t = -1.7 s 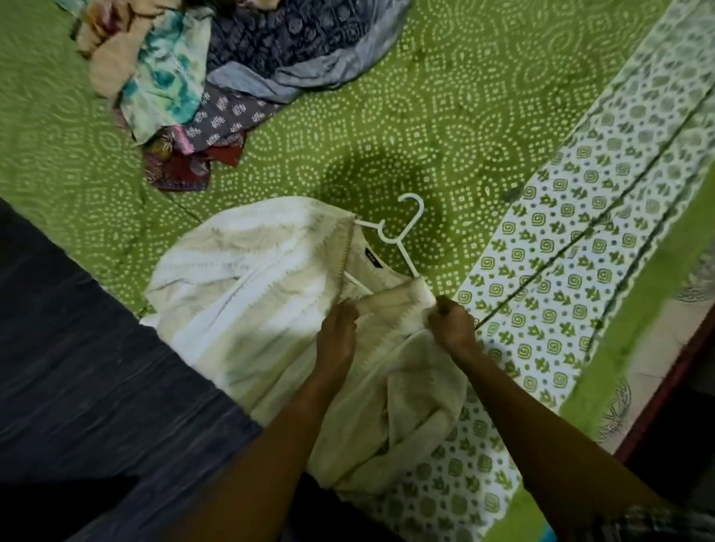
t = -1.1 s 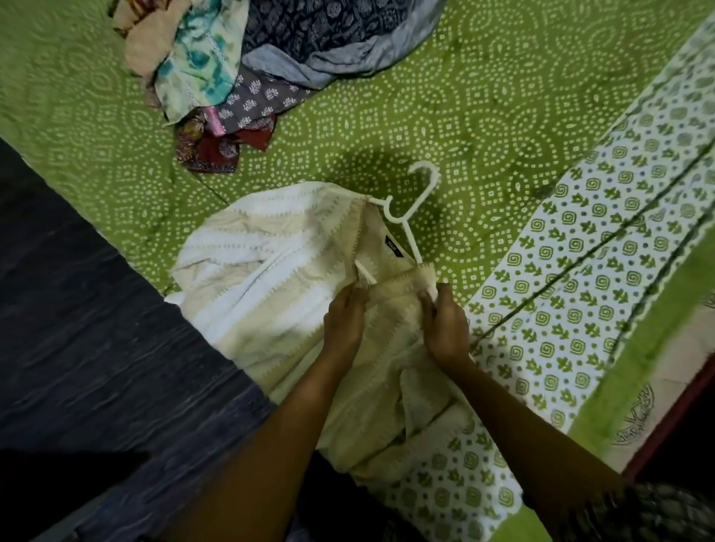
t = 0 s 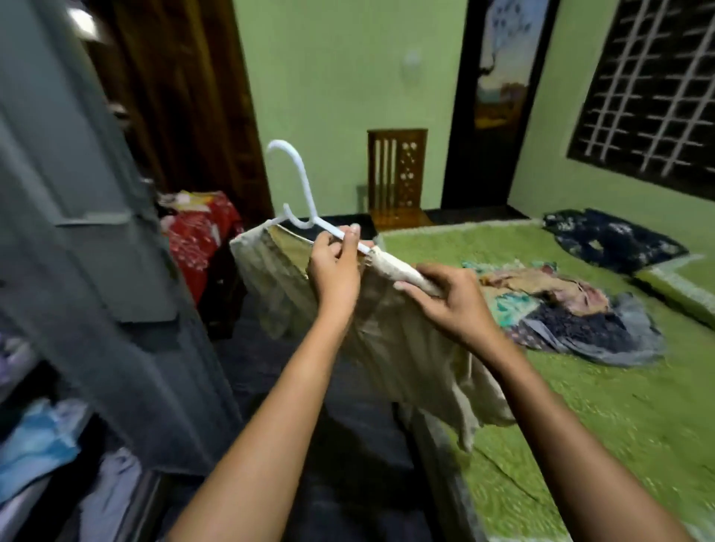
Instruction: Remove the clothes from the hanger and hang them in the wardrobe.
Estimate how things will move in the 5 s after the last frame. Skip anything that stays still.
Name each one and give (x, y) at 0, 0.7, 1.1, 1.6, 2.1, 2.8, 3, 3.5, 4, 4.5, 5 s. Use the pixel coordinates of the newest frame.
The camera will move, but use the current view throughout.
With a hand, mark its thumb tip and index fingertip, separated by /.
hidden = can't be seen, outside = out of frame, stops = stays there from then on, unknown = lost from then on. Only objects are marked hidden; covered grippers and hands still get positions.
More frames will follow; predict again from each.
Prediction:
cream striped blouse on white hanger: (380, 335) outside outside outside outside outside outside outside outside outside hidden
left hand: (354, 227)/(356, 237) outside unknown
right hand: (401, 284)/(403, 279) outside outside unknown

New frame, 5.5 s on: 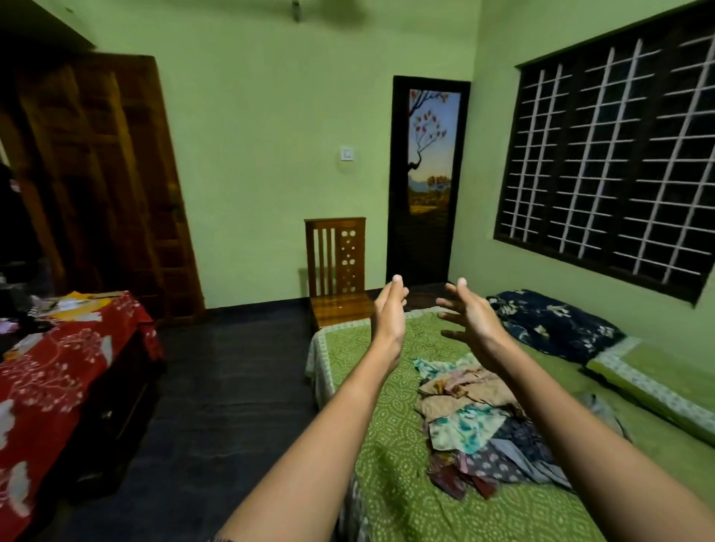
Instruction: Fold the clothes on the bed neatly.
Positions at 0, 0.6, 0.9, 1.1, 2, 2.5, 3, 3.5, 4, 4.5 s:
beige top with pink patterned trim: (467, 391) (467, 391) (467, 391) (467, 391) (467, 391) (467, 391) (497, 393) (491, 368) (462, 319) (431, 264)
left hand: (399, 278)/(402, 278) (398, 282)/(406, 287) (423, 294)/(429, 300) (439, 302)/(443, 308) (457, 346)/(460, 356) (480, 356)/(483, 362) (481, 360)/(483, 370) (481, 357)/(485, 360) (477, 297)/(480, 305) (464, 229)/(471, 235)
right hand: (457, 279)/(442, 285) (443, 294)/(438, 300) (470, 309)/(466, 316) (481, 316)/(478, 325) (473, 365)/(470, 371) (492, 368)/(498, 369) (499, 384)/(502, 382) (488, 357)/(492, 356) (482, 313)/(487, 318) (485, 243)/(477, 248)

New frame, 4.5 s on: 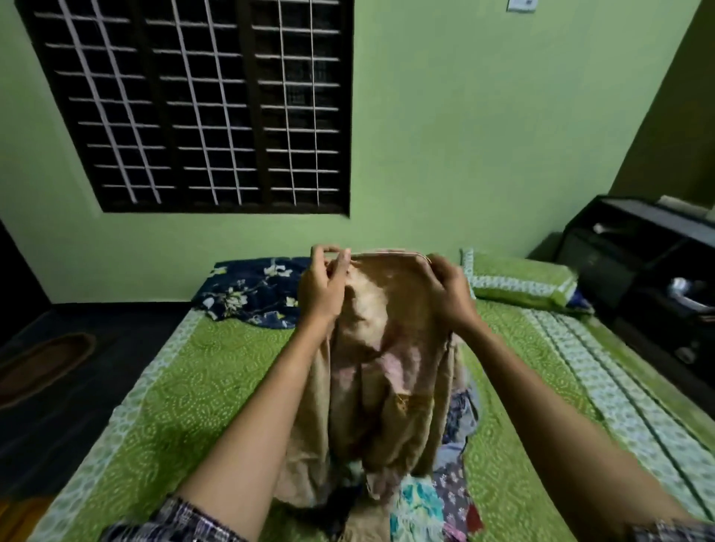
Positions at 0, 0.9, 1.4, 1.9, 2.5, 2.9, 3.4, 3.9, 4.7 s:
beige top with pink patterned trim: (378, 374) (381, 381) (412, 400) (389, 357) (399, 375) (386, 367) (414, 398) (416, 413) (456, 330)
left hand: (347, 247)/(342, 252) (402, 325)/(369, 317) (385, 253)/(421, 277) (371, 212)/(395, 228) (398, 238)/(379, 260) (384, 230)/(367, 251) (323, 280)/(333, 290) (314, 285)/(283, 291) (366, 142)/(409, 164)
right hand: (414, 261)/(421, 280) (470, 257)/(462, 262) (466, 255)/(451, 263) (465, 304)/(452, 295) (446, 271)/(449, 300) (422, 283)/(417, 288) (488, 256)/(490, 271) (493, 284)/(500, 296) (523, 161)/(489, 169)

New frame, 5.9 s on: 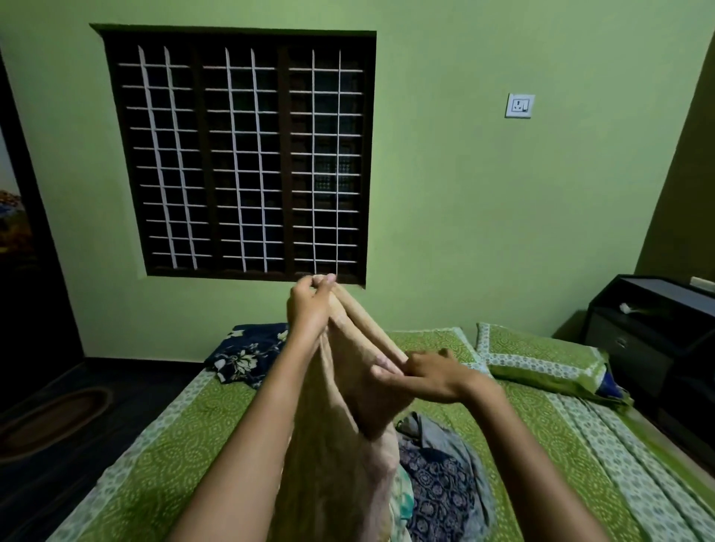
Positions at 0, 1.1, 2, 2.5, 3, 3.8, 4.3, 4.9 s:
beige top with pink patterned trim: (341, 436) (454, 450) (441, 453) (441, 440) (433, 470) outside outside outside
left hand: (334, 273)/(332, 283) (450, 340)/(441, 319) (422, 390)/(420, 384) (379, 317)/(390, 316) (401, 334)/(412, 323) (625, 395)/(639, 385) outside outside
right hand: (372, 375)/(410, 400) (441, 328)/(454, 334) (450, 336)/(468, 338) (519, 332)/(530, 307) (579, 374)/(563, 363) outside outside outside

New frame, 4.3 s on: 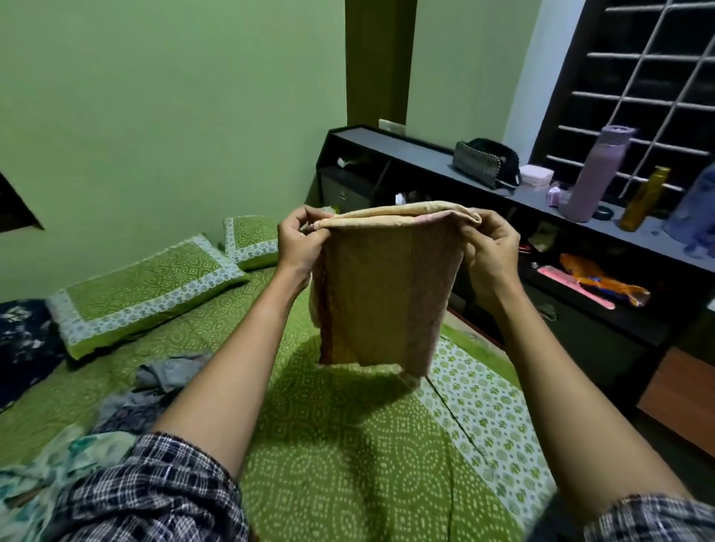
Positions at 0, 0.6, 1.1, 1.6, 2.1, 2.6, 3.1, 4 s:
beige top with pink patterned trim: (382, 296) (387, 447) (385, 518) (385, 503) (385, 503) (386, 494) (392, 495) (377, 510)
left hand: (326, 234)/(330, 222) outside outside outside (324, 518)/(318, 512) (343, 477)/(339, 494) (382, 473)/(378, 448) outside
right hand: (456, 224)/(457, 214) outside outside outside (359, 483)/(356, 492) (356, 476)/(344, 486) (415, 470)/(394, 477) (419, 500)/(421, 486)

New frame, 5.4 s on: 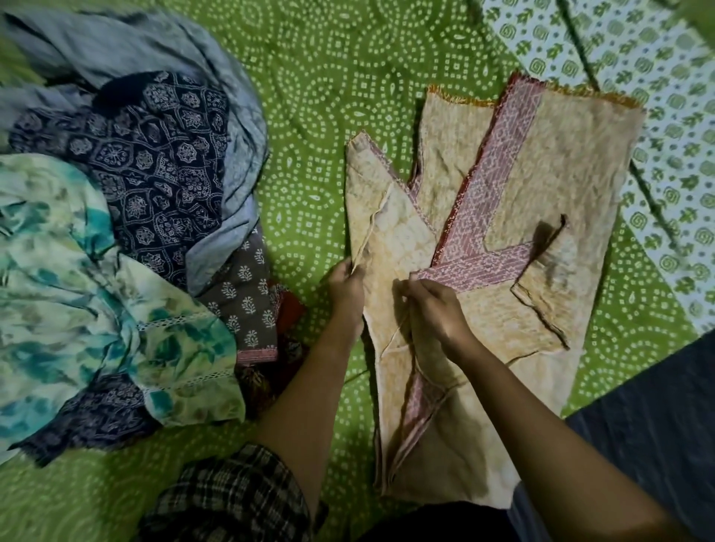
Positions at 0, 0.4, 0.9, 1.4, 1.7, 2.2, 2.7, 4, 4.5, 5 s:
beige top with pink patterned trim: (486, 291) (490, 293) (464, 293) (461, 293) (462, 285) (460, 284) (460, 281) (475, 288) (473, 301) (476, 251)
left hand: (363, 268)/(355, 261) (497, 300)/(494, 277) (494, 301)/(484, 294) (572, 318)/(563, 280) (541, 334)/(535, 300) (530, 310)/(526, 294) (511, 330)/(502, 295) (387, 479)/(389, 455) (408, 474)/(421, 456) (453, 339)/(446, 319)
right hand: (414, 278)/(401, 292) (503, 230)/(475, 229) (508, 304)/(512, 291) (608, 317)/(616, 311) (611, 327)/(613, 315) (542, 303)/(544, 265) (540, 311)/(555, 277) (492, 482)/(494, 467) (540, 488)/(554, 468) (532, 360)/(547, 322)

